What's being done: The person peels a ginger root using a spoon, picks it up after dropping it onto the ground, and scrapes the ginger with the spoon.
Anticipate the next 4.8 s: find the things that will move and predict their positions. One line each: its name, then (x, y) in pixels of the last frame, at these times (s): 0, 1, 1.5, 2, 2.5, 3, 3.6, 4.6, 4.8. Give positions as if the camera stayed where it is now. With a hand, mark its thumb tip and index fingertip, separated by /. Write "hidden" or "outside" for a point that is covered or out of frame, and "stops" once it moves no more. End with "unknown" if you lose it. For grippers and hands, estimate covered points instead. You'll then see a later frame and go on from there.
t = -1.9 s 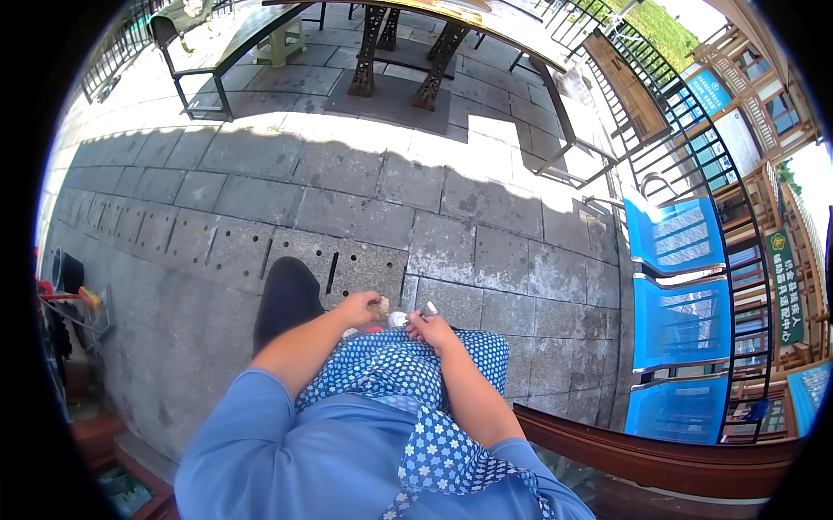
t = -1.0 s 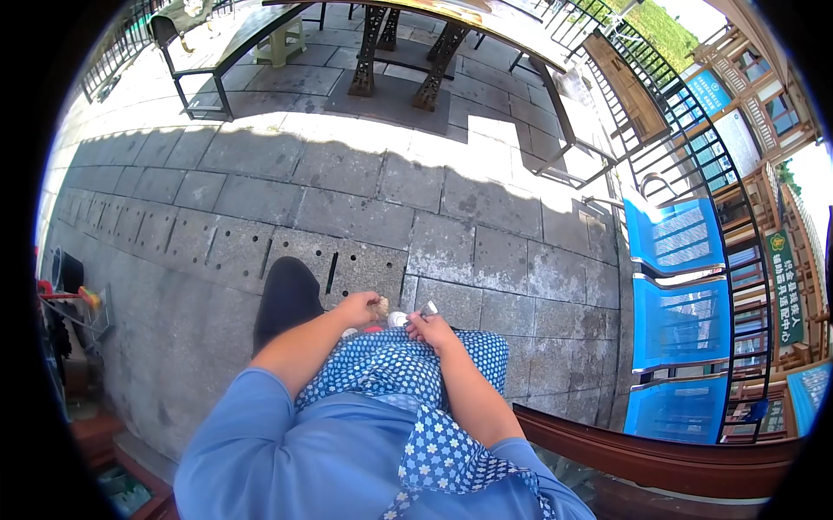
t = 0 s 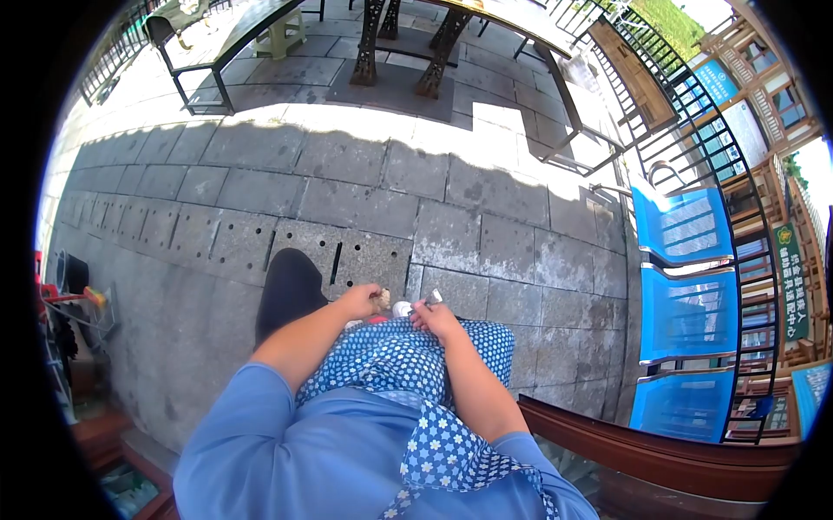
metal spoon: (427, 303) (427, 303) (426, 303) (427, 302) (429, 303) (498, 288) (509, 309) stops
left hand: (378, 312)/(379, 296) (379, 314)/(378, 296) (380, 308)/(379, 301) (379, 309)/(378, 303) (388, 306)/(378, 316) (379, 316)/(372, 311) (375, 308)/(370, 297) (388, 295)/(389, 286) (391, 297)/(391, 287)
right hand: (415, 304)/(412, 313) (415, 303)/(412, 314) (415, 303)/(412, 316) (415, 303)/(413, 316) (425, 297)/(422, 307) (494, 292)/(492, 297) (507, 311)/(508, 313) (506, 299)/(502, 301) (505, 306)/(502, 300)

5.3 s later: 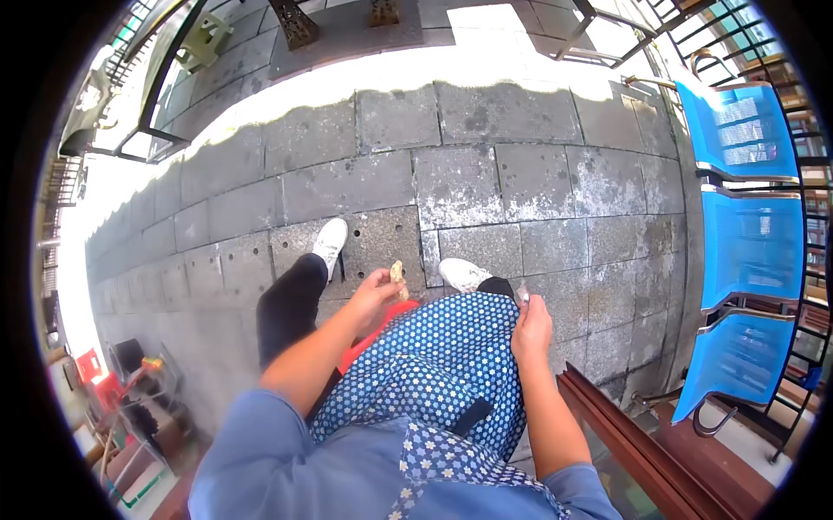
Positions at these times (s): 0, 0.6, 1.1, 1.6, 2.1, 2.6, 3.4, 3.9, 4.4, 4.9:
ginger root: (398, 278) (362, 358) (377, 336) (382, 335) (382, 338) (380, 335) (378, 340) stops
metal spoon: (525, 292) (445, 345) (436, 333) (427, 336) (425, 336) (418, 340) (412, 348) (410, 351) (418, 348) (407, 353)
left hand: (400, 286)/(399, 278) (355, 359)/(373, 339) (372, 336)/(377, 325) (378, 337)/(385, 323) (374, 332)/(387, 328) (371, 324)/(393, 321) (367, 330)/(390, 327) stops
right hand: (527, 304)/(528, 305) (446, 343)/(430, 343) (430, 323)/(421, 332) (422, 327)/(412, 332) (424, 331)/(413, 332) (416, 335)/(407, 334) (412, 346)/(407, 341) (405, 353)/(401, 345) (412, 349)/(408, 339) (403, 355)/(398, 347)

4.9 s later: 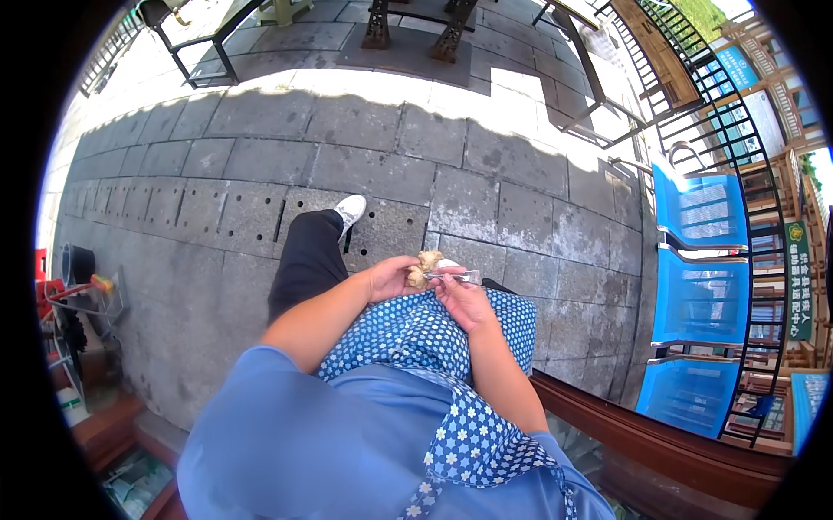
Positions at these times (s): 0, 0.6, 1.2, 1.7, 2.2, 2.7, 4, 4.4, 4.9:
right hand: (449, 277)/(444, 270) (455, 273)/(451, 267) (458, 272)/(457, 266) stops

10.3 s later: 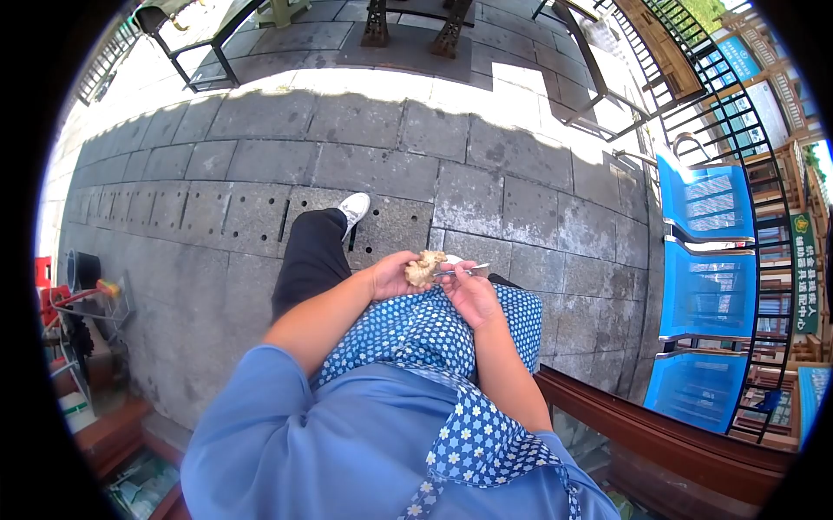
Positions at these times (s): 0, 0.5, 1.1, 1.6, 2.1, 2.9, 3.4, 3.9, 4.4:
ginger root: (424, 269) (424, 268) (424, 269) (424, 268) (426, 269) (396, 218) (395, 246) (392, 252) (391, 263)
metal spoon: (462, 269) (464, 270) (464, 268) (462, 269) (460, 270) (477, 272) (475, 272) (482, 277) (487, 280)
left hand: (418, 256)/(437, 263) (417, 255)/(436, 263) (418, 256)/(437, 263) (419, 257)/(437, 263) (420, 257)/(437, 264) (405, 226)/(396, 212) (399, 248)/(395, 242) (394, 253)/(394, 247) (398, 255)/(398, 252)
right hand: (461, 268)/(462, 266) (462, 269)/(463, 266) (463, 267)/(466, 265) (461, 268)/(463, 265) (459, 268)/(459, 265) (467, 268)/(466, 265) (468, 268)/(465, 268) (479, 269)/(470, 271) (485, 271)/(473, 273)

